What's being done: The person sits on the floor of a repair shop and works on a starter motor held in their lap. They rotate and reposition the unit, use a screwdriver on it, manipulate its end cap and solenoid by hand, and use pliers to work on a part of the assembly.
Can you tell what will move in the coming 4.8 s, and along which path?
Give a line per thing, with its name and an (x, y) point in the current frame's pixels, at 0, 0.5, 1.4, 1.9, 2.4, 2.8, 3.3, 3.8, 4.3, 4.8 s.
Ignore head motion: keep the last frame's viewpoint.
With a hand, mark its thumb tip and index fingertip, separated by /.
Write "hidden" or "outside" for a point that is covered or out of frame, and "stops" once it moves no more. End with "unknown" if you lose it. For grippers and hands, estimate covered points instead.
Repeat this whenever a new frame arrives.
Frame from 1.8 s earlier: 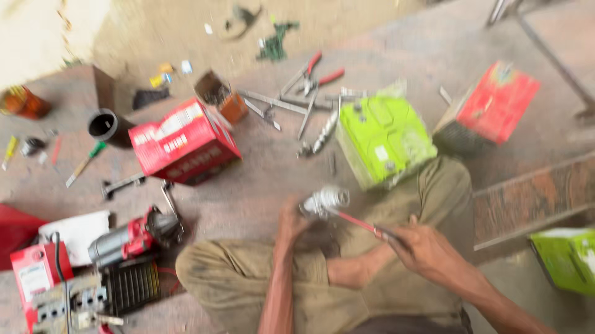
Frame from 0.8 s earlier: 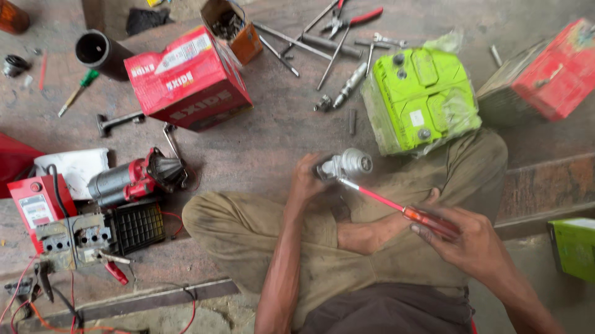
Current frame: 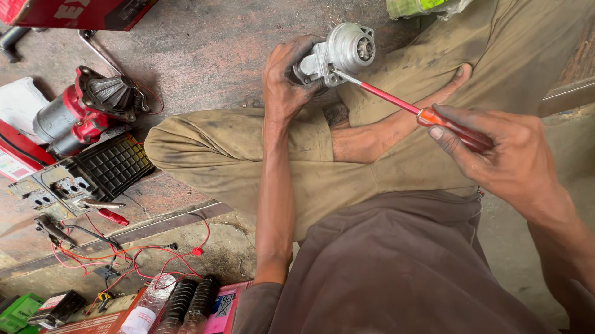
silver and black starter motor: (330, 58) (334, 61) (327, 58) (336, 67) (335, 68) (330, 58) (325, 57) (332, 51) (348, 43) (351, 43)
red-handled screwdriver: (416, 110) (404, 120) (457, 10) (307, 7) (297, 19) stops
folded dark grey sandpaper: outside outside outside outside (344, 18) (344, 89) (338, 64) (309, 66) (332, 93) (356, 103)
left hand: (324, 79)/(317, 39) (329, 82)/(321, 45) (318, 79)/(310, 42) (324, 85)/(319, 48) (327, 88)/(322, 50) (328, 80)/(319, 41) (337, 68)/(323, 32) (348, 64)/(332, 24) (350, 61)/(334, 23) (345, 68)/(330, 28)
right hand: (436, 131)/(439, 108) (425, 147)/(432, 124) (453, 49)/(460, 21) (336, 10)/outside unknown

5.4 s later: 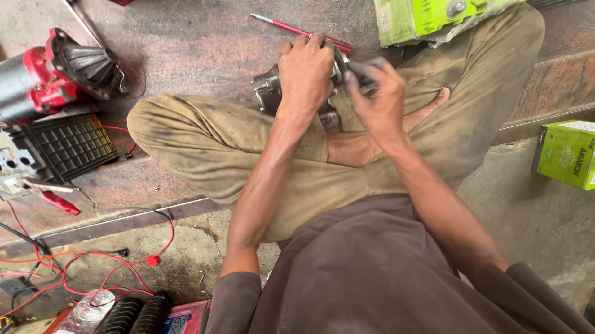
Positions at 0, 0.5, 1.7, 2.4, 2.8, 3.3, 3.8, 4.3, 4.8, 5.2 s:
folded dark grey sandpaper: (358, 72) (346, 66) (336, 42) (336, 50) (341, 64) (347, 91) (347, 74) (331, 50) (347, 78) (347, 84)
left hand: (316, 74)/(321, 47) (311, 83)/(314, 56) (308, 87)/(314, 54) (307, 92)/(317, 54) (304, 92)/(315, 55) (299, 91)/(309, 53) (296, 90)/(304, 51) (305, 100)/(313, 57) (307, 100)/(316, 61) (305, 95)/(313, 57)
right hand: (351, 76)/(352, 64) (344, 72)/(347, 55) (329, 56)/(347, 52) (325, 59)/(336, 59) (327, 63)/(338, 59) (331, 83)/(336, 80) (330, 70)/(333, 65) (325, 66)/(335, 61) (327, 65)/(335, 57) (329, 70)/(335, 61)

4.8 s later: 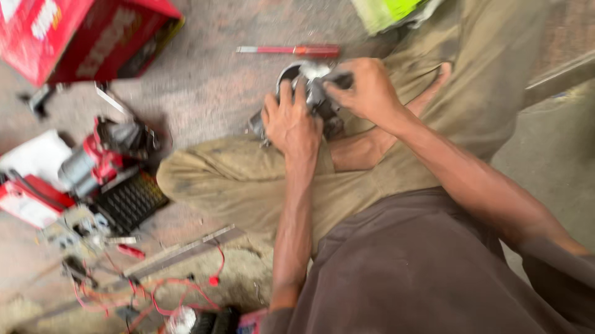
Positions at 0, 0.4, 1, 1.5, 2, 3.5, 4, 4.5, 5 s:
silver and black starter motor: (297, 100) (294, 99) (294, 99) (295, 97) (288, 89) (289, 94) (279, 99) (286, 92) (287, 88)
folded dark grey sandpaper: (338, 81) (339, 88) (313, 63) (335, 90) (314, 60) (325, 75) (306, 76) (314, 87) (306, 104)
left hand: (305, 114)/(301, 77) (302, 110)/(297, 74) (296, 110)/(292, 76) (295, 108)/(292, 75) (296, 98)/(290, 62) (300, 99)/(281, 62) (292, 92)/(274, 53) (264, 51)/(256, 56) (267, 46)/(260, 55)
right hand: (315, 75)/(322, 64) (318, 80)/(322, 69) (308, 76)/(314, 67) (313, 79)/(321, 74) (305, 67)/(315, 62) (309, 73)/(313, 69) (303, 81)/(305, 74) (305, 99)/(295, 87) (306, 94)/(299, 87)

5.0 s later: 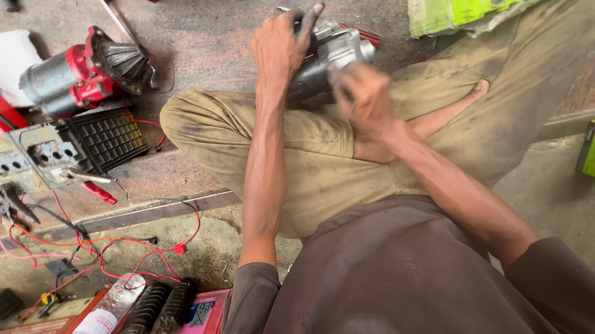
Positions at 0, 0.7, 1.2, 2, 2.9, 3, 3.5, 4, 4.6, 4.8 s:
folded dark grey sandpaper: (339, 82) (345, 74) (334, 82) (311, 92) (345, 84) (358, 77) (352, 87) (367, 70) (370, 74) (365, 64)
left hand: (319, 7)/(302, 17) outside outside (330, 41)/(322, 18) (323, 49)/(314, 23) stops
right hand: (342, 71)/(339, 61) (342, 66)/(340, 58) (336, 65)/(333, 57) (320, 90)/(312, 74) (349, 77)/(344, 67) (349, 78)/(345, 71) (351, 81)/(353, 79) (354, 75)/(354, 72) (355, 74)/(353, 69) (352, 65)/(353, 59)

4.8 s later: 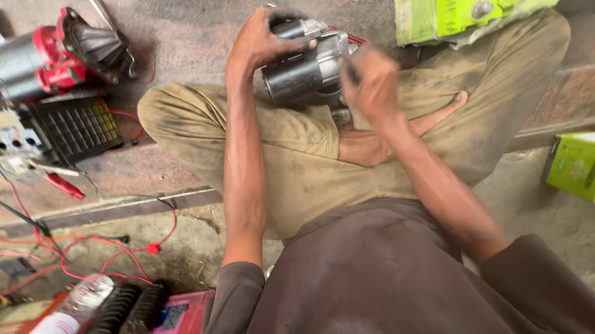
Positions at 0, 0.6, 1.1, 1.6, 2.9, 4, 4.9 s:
silver and black starter motor: (307, 61) (307, 62) (309, 62) (309, 62) (322, 63) (323, 71) (322, 63)
folded dark grey sandpaper: (351, 69) (356, 60) (362, 52) (329, 15) (355, 63) (342, 50) (338, 72)
left hand: (310, 48)/(302, 21) (315, 47)/(297, 27) (313, 59)/(306, 21) (315, 59)/(306, 17) (317, 86)/(308, 39) (331, 88)/(318, 42) (323, 83)/(304, 51)
right hand: (339, 69)/(339, 63) (339, 65)/(336, 54) (349, 43)/(353, 34) (323, 15)/(342, 14) (343, 60)/(340, 60) (330, 54)/(342, 54) (323, 68)/(330, 66)

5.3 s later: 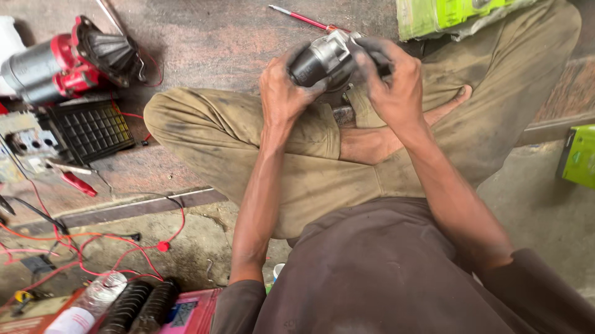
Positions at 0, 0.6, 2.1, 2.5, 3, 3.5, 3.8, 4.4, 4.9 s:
silver and black starter motor: (322, 61) (326, 62) (329, 70) (329, 67) (329, 75) (331, 84) (331, 89) (333, 90) (323, 91)
folded dark grey sandpaper: (370, 56) (343, 75) (340, 56) (342, 51) (351, 62) (357, 103) (353, 107) (394, 74) (356, 69)
left hand: (322, 82)/(304, 43) (328, 85)/(310, 47) (335, 84)/(324, 55) (332, 81)/(324, 45) (320, 95)/(319, 51) (324, 120)/(328, 83) (325, 122)/(331, 89) (323, 118)/(330, 88) (322, 100)/(293, 60)
right hand: (354, 63)/(352, 54) (324, 63)/(325, 49) (332, 58)/(340, 44) (333, 56)/(340, 43) (341, 68)/(350, 60) (344, 95)/(348, 87) (345, 98)/(346, 89) (385, 82)/(375, 72) (358, 72)/(348, 66)

